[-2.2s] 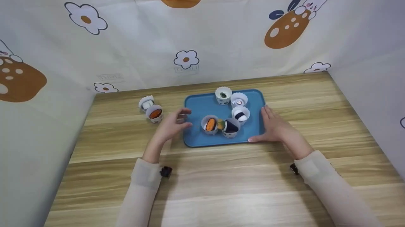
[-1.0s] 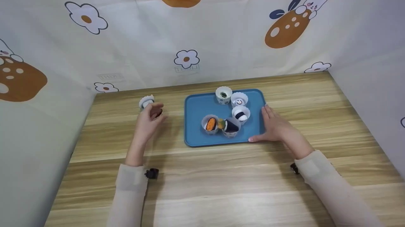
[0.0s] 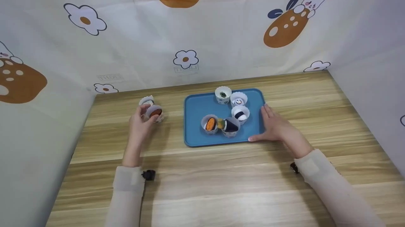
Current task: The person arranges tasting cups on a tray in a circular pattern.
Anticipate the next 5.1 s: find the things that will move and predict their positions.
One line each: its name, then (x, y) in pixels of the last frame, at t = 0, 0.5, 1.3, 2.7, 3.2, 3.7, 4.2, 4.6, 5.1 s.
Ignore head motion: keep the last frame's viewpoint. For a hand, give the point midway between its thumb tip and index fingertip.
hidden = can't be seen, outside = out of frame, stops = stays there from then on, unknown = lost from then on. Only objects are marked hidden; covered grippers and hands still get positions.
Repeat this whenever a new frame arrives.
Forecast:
paper cup with red roe sushi: (154, 114) (154, 114) (155, 114) (159, 115) (160, 115) (161, 114) (166, 111) (170, 110) (182, 108)
left hand: (151, 112) (147, 114) (151, 116) (155, 115) (155, 115) (156, 114) (160, 111) (167, 110) (179, 107)

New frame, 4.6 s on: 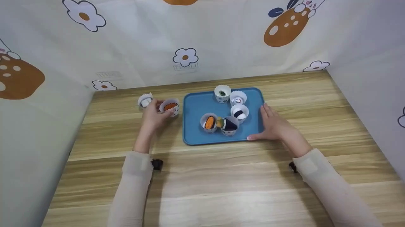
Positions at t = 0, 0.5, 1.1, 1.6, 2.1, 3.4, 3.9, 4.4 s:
paper cup with red roe sushi: (170, 108) (181, 106) (195, 106) (200, 107) stops
left hand: (166, 108) (178, 106) (191, 106) (196, 107) (198, 109) (195, 108) (190, 105) (180, 101)

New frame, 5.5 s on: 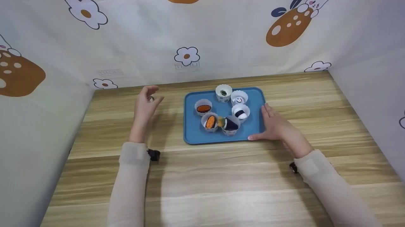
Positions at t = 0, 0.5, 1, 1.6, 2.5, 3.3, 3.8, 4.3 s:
paper cup with white sushi: (149, 100) (149, 100) (149, 100) (147, 101) (148, 101) (153, 97) (160, 94) (174, 92)
left hand: (158, 94) (152, 93) (148, 95) (143, 100) (143, 102) (148, 98) (157, 95) (170, 92)

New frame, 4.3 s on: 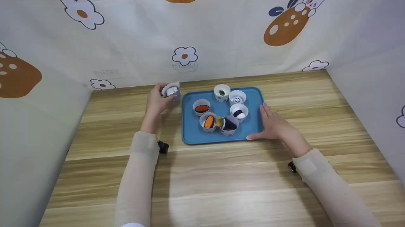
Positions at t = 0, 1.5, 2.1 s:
paper cup with white sushi: (171, 92) (206, 96) (207, 97)
left hand: (168, 93) (202, 95) (201, 95)

